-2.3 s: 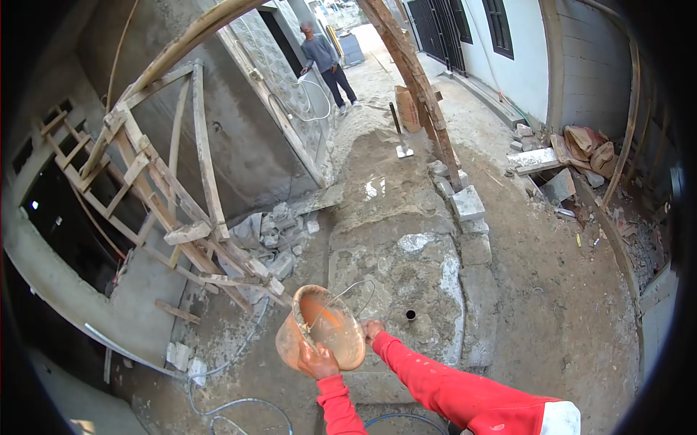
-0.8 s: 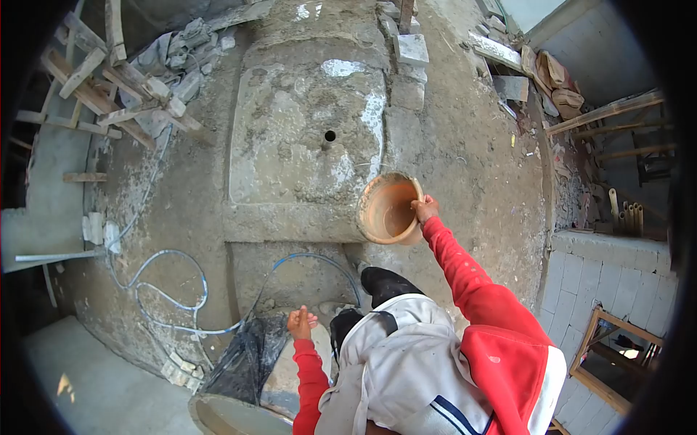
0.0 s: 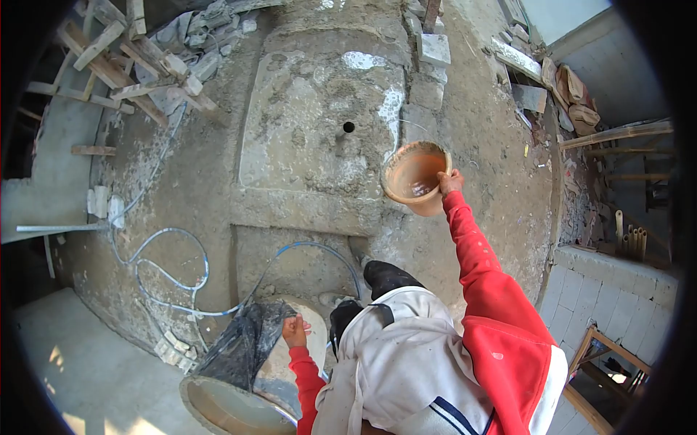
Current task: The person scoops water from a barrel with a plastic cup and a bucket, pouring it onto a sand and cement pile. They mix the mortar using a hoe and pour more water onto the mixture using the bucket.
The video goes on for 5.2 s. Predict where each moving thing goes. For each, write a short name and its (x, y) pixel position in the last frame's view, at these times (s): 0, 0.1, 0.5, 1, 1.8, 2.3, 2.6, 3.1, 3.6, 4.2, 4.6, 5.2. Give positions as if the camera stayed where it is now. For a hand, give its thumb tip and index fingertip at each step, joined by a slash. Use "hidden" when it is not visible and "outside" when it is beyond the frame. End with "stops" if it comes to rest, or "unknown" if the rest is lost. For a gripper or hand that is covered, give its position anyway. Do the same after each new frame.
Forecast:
orange plastic bucket with wire handle: (417, 177) (419, 181) (397, 152) (437, 179) (457, 86) (204, 406) (237, 420) (254, 420) (225, 386) (407, 191) (420, 149) (412, 125)
left hand: (299, 312)/(298, 317) (296, 318)/(297, 323) (306, 315)/(305, 320) (304, 324)/(304, 330) (291, 338)/(282, 335) outside outside outside outside/(243, 424) (341, 203)/(342, 204) (364, 156)/(369, 152) (358, 146)/(371, 157)
right hand: (437, 170)/(441, 169) (435, 168)/(439, 167) (421, 145)/(427, 145) (456, 159)/(463, 167) (486, 80)/(495, 88) (203, 422)/(205, 419) (233, 426)/(227, 425) (237, 419)/(235, 417) (242, 382)/(246, 378) (443, 210)/(453, 214) (443, 169)/(452, 170) (446, 142)/(454, 147)

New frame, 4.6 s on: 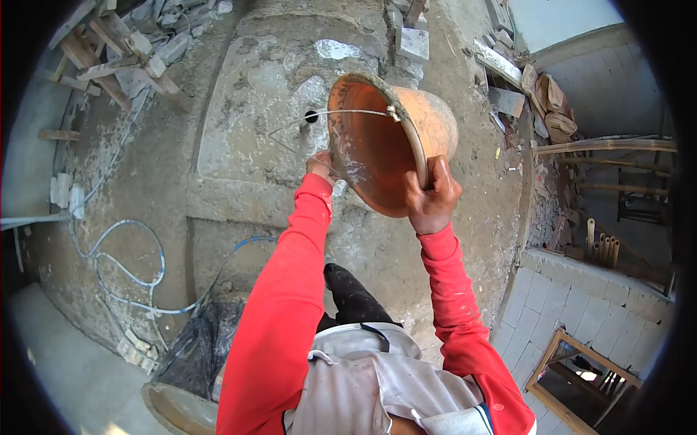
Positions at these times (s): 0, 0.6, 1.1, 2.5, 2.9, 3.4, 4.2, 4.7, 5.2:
orange plastic bucket with wire handle: (390, 144) (379, 120) (316, 137) (121, 207) outside (232, 432) stops
left hand: (327, 149)/(333, 144) (319, 137)/(334, 150) (288, 147)/(283, 144) (111, 267)/(106, 264) outside (204, 415)/(204, 409) (445, 275)/(438, 254) (337, 339)/(333, 316) (289, 281)/(285, 277)
right hand: (416, 168)/(428, 170) (420, 138)/(428, 145) (392, 170)/(380, 179) (396, 243)/(399, 245) (392, 242)/(400, 241) (395, 257)/(403, 257) (457, 264)/(452, 259) (524, 232)/(526, 220) (435, 292)/(434, 288)

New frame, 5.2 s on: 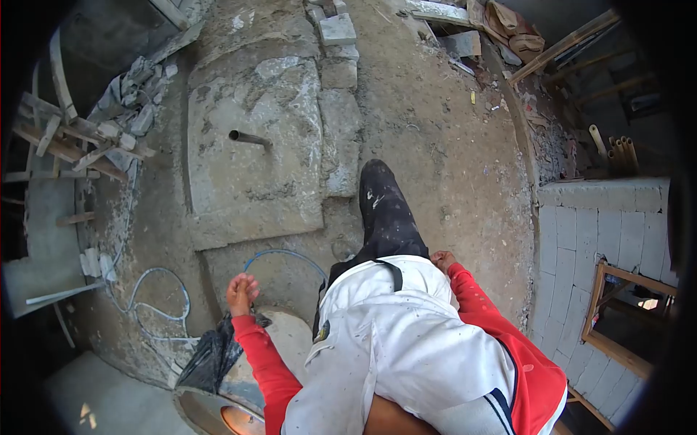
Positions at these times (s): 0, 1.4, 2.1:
left hand: (244, 273)/(245, 271) (144, 224)/(150, 225) (137, 238)/(144, 237)
right hand: (430, 258)/(428, 254) (409, 247)/(426, 243) (363, 195)/(377, 192)

